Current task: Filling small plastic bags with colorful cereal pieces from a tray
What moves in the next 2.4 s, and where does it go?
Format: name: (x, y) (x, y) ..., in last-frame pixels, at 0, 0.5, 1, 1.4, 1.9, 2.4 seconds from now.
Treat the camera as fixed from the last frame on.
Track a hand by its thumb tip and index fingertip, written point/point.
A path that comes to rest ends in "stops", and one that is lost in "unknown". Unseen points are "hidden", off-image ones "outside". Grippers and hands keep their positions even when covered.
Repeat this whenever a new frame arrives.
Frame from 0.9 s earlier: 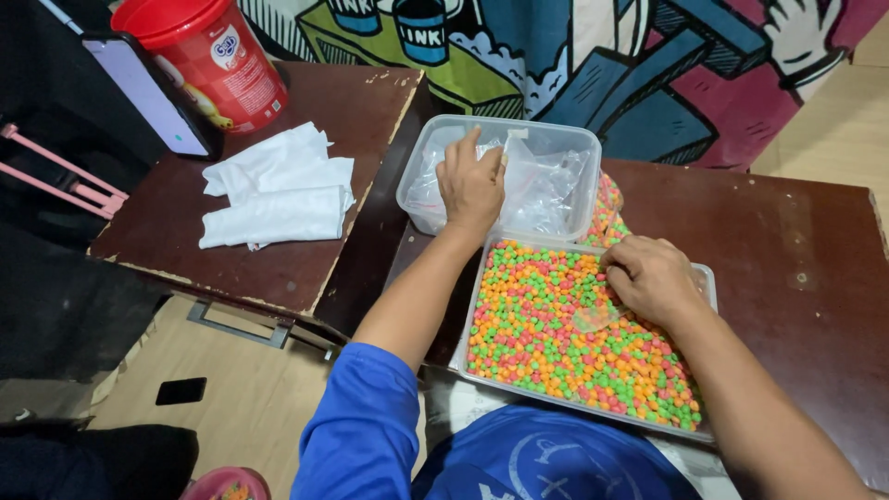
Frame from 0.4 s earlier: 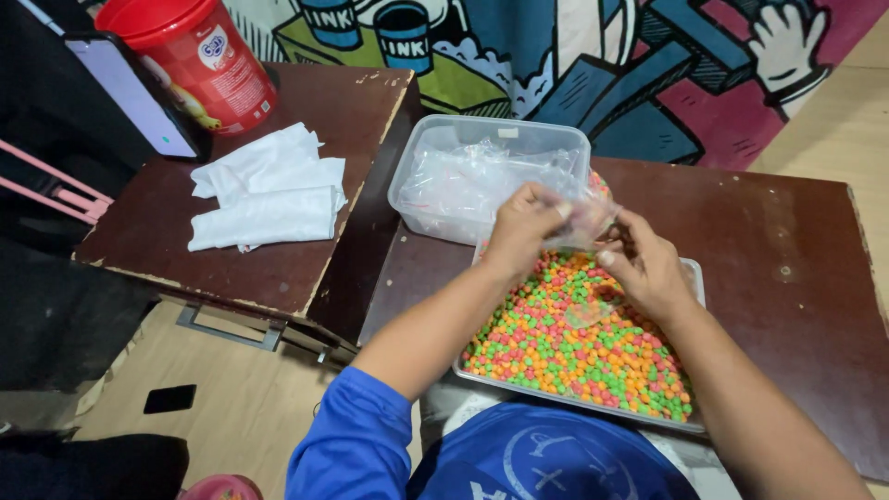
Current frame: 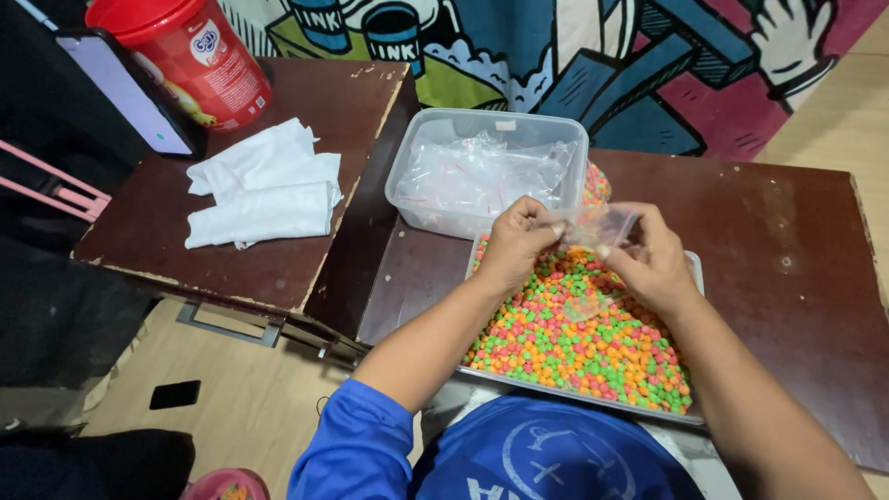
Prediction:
small clear plastic zip bag: (594, 228) (594, 245) (588, 246) stops
left hand: (558, 228)/(547, 219) (590, 254)/(590, 244) (575, 249)/(564, 251) (568, 253)/(570, 246) (576, 252)/(581, 236) (587, 262)/(583, 245)
right hand: (602, 248)/(617, 211) (602, 250)/(598, 244) (599, 243)/(597, 226) (604, 248)/(601, 243) (594, 251)/(589, 246) (597, 252)/(591, 247)

